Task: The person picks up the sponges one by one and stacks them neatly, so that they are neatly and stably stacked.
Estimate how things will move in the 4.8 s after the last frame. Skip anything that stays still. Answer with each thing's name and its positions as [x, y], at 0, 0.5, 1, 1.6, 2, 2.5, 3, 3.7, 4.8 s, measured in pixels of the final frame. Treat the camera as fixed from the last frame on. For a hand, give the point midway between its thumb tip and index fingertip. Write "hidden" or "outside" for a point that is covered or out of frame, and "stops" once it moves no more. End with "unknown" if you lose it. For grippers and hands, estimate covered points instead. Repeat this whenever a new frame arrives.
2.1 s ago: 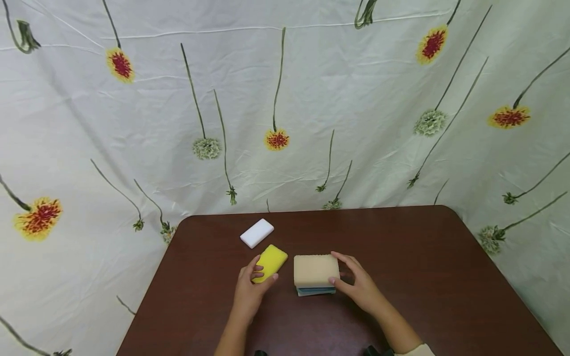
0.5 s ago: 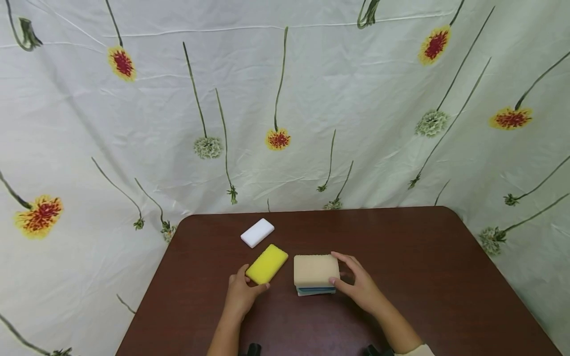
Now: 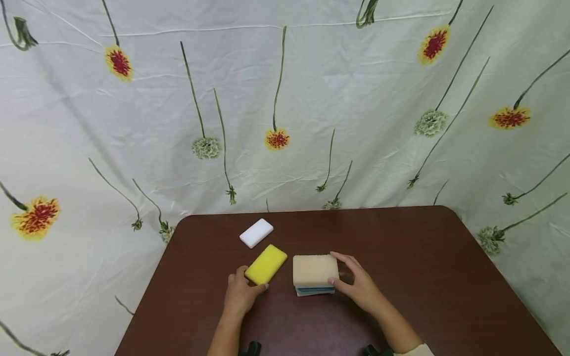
yellow sponge: [266, 264] [264, 266] [265, 262] [266, 254] [269, 249] [280, 249] [294, 254] [311, 264] [315, 265]
left hand: [246, 276] [243, 277] [242, 272] [242, 263] [243, 258] [251, 256] [265, 259] [282, 263] [285, 263]

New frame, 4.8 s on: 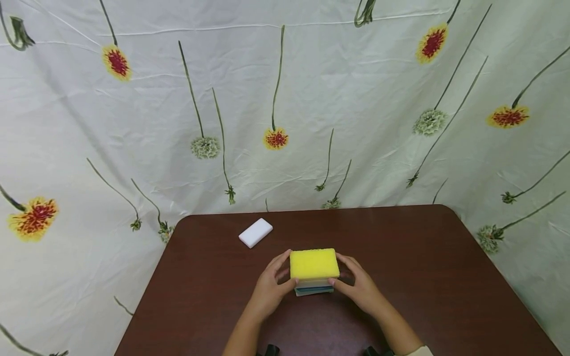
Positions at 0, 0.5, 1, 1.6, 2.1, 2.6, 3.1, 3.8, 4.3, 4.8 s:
left hand: [285, 262] [284, 262] [285, 260] [286, 262] [286, 261] [280, 258] [263, 247] [244, 239] [237, 237] [234, 239]

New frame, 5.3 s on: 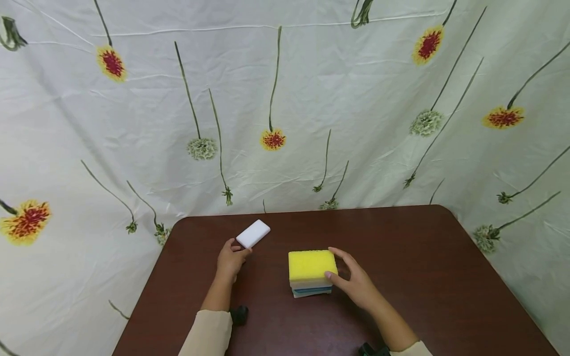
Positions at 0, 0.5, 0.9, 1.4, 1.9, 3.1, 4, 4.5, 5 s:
white sponge: [253, 234] [253, 234] [253, 234] [253, 234] [254, 234] [262, 229] [274, 227] [289, 238] [301, 250]
left hand: [230, 243] [231, 243] [232, 243] [232, 241] [233, 242] [240, 238] [249, 235] [262, 243] [274, 254]

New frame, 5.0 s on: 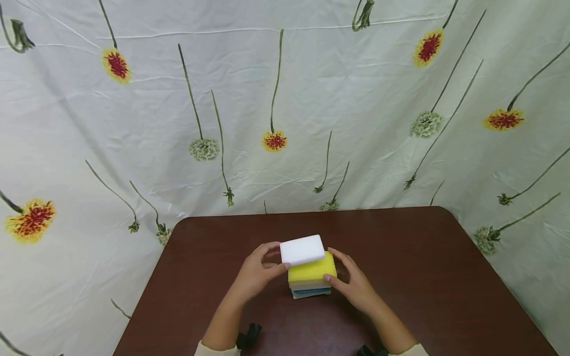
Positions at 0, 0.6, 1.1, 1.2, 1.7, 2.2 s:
white sponge: [302, 250] [310, 258] stops
left hand: [275, 254] [283, 260] stops

